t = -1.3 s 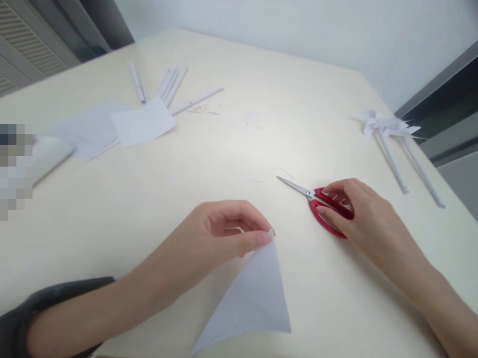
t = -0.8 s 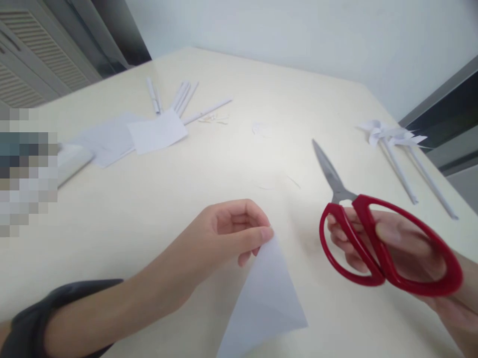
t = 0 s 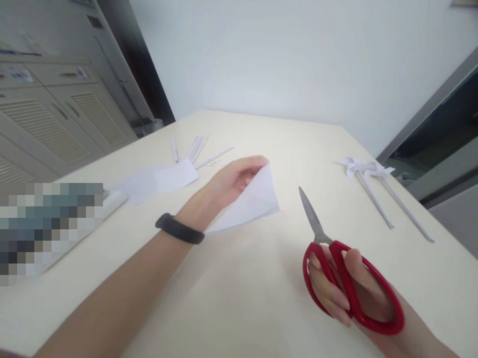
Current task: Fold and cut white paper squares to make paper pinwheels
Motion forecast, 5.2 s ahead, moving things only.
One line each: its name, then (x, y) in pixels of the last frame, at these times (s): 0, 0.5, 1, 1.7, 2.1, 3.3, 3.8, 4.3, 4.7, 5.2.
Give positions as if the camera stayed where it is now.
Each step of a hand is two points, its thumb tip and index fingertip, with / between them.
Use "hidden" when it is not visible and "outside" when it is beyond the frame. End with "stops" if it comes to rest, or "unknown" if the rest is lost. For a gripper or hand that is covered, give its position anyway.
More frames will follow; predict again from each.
red-handled scissors: (332, 255) (302, 263) (292, 274) (288, 271) (281, 264) hidden (307, 249) (285, 263) (281, 266) (280, 265)
creased white paper square: (254, 202) (269, 291) (269, 285) (270, 290) (270, 290) (271, 291) (254, 299) (255, 296) (264, 298) (266, 294)
left hand: (272, 163)/(266, 175) (268, 239)/(259, 240) (269, 251)/(258, 256) (269, 253)/(258, 258) (269, 253)/(259, 259) (270, 255)/(257, 256) (273, 248)/(266, 257) (271, 259)/(267, 252) (273, 252)/(269, 261) (274, 245)/(266, 261)
right hand: (346, 242)/(326, 289) (312, 264)/(307, 304) (302, 312)/(295, 310) (306, 314)/(301, 314) (280, 302)/(300, 306) unknown

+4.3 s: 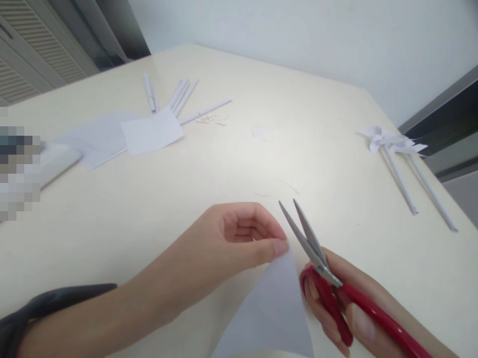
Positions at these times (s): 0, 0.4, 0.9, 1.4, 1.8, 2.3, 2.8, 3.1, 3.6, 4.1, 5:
red-handled scissors: (335, 285) (330, 292) (327, 289) (323, 287) (321, 288) (333, 263) (335, 270) (337, 272) (343, 265) (327, 290) (322, 288)
creased white paper square: (270, 314) (284, 317) (286, 311) (283, 309) (280, 312) (279, 299) (286, 310) (285, 312) (277, 288) (282, 299) (283, 303)
left hand: (291, 255)/(286, 248) (293, 247)/(289, 261) (295, 238)/(282, 258) (293, 238)/(284, 256) (293, 240)/(284, 258) (288, 232)/(280, 246) (300, 250)/(291, 252) (305, 267)/(289, 269) (288, 235)/(275, 241) (291, 241)/(279, 247) (287, 248)/(276, 259)
right hand: (342, 299)/(320, 305) (326, 308)/(326, 316) (318, 304)/(322, 311) (310, 292)/(321, 308) (298, 294)/(327, 311) (325, 271)/(337, 300) (305, 310)/(322, 283) (305, 305)/(328, 286) (346, 277)/(324, 292) (310, 316)/(320, 311) (318, 297)/(322, 316)

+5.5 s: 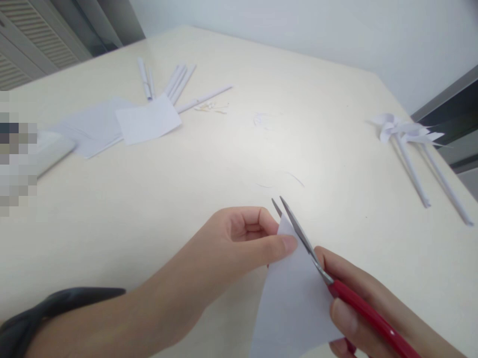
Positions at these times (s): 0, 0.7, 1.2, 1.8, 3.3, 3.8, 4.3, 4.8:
red-handled scissors: (336, 272) (340, 259) (343, 265) (345, 265) (395, 215) (393, 213) (365, 200) (345, 209)
creased white paper square: (291, 301) (296, 303) (285, 305) (292, 304) (330, 235) (330, 230) (321, 224) (305, 247)
left hand: (300, 237)/(278, 257) (304, 237)/(283, 252) (314, 271)/(317, 275) (290, 224)/(315, 261) (300, 263)/(307, 268) (296, 259)/(294, 262) (279, 226)/(272, 234) (268, 212)/(278, 216)

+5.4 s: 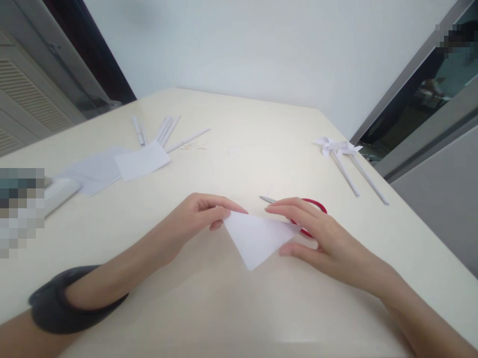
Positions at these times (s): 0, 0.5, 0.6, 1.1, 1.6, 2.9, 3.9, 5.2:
creased white paper square: (256, 236) (256, 231) (257, 230) (263, 239) (261, 237) (263, 234) (265, 234) (247, 207)
left hand: (232, 213)/(245, 218) (245, 203)/(253, 209) (248, 205)/(256, 206) (259, 237)/(261, 218) (261, 242)/(264, 218) (252, 231)/(262, 210) (255, 234)/(264, 209) (239, 210)/(247, 194)
right hand: (281, 246)/(267, 216) (281, 242)/(264, 220) (281, 241)/(265, 222) (277, 228)/(267, 228) (274, 228)/(264, 212) (277, 222)/(281, 224) (285, 215)/(283, 220) unknown

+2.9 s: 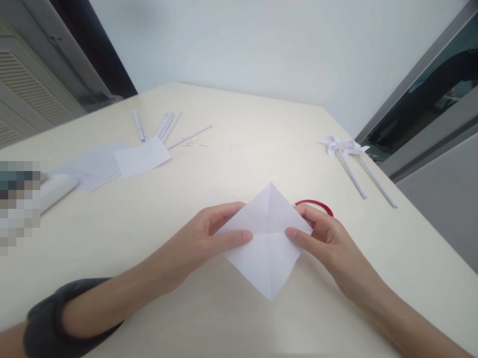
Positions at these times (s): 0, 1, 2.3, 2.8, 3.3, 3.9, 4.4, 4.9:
red-handled scissors: (308, 206) (308, 206) (308, 206) (308, 206) (298, 211) (314, 197) (329, 200) (303, 223)
creased white paper square: (269, 239) (271, 238) (251, 208) (247, 204) (245, 194) (240, 186) (235, 162) (240, 163)
left hand: (257, 235)/(268, 212) (261, 239)/(270, 211) (244, 211)/(251, 194) (239, 208)/(246, 188) (233, 194)/(240, 180) (217, 184)/(219, 192) (210, 169)/(211, 185) (215, 179)/(224, 183)
right hand: (285, 226)/(289, 228) (294, 219)/(291, 224) unknown

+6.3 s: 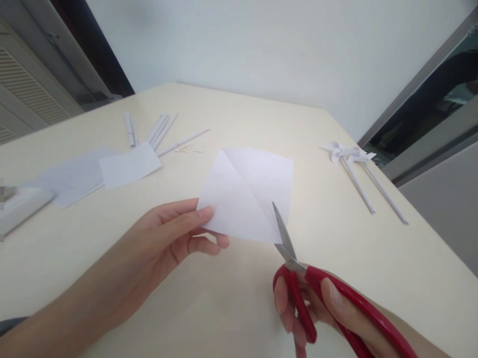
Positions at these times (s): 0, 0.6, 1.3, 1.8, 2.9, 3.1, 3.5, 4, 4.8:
left hand: (218, 216)/(217, 226) (218, 209)/(204, 242) (214, 215)/(199, 245) (217, 214)/(203, 243) (216, 214)/(200, 250) (216, 214)/(198, 248) (216, 214)/(198, 247) (217, 212)/(202, 247) (221, 218)/(205, 252)
right hand: (322, 278)/(288, 321) (317, 297)/(295, 320) (316, 276)/(296, 320) (313, 277)/(297, 323) (303, 277)/(302, 330) (301, 277)/(296, 329) (301, 279)/(304, 337) (304, 286)/(308, 341) (300, 280)/(303, 331)

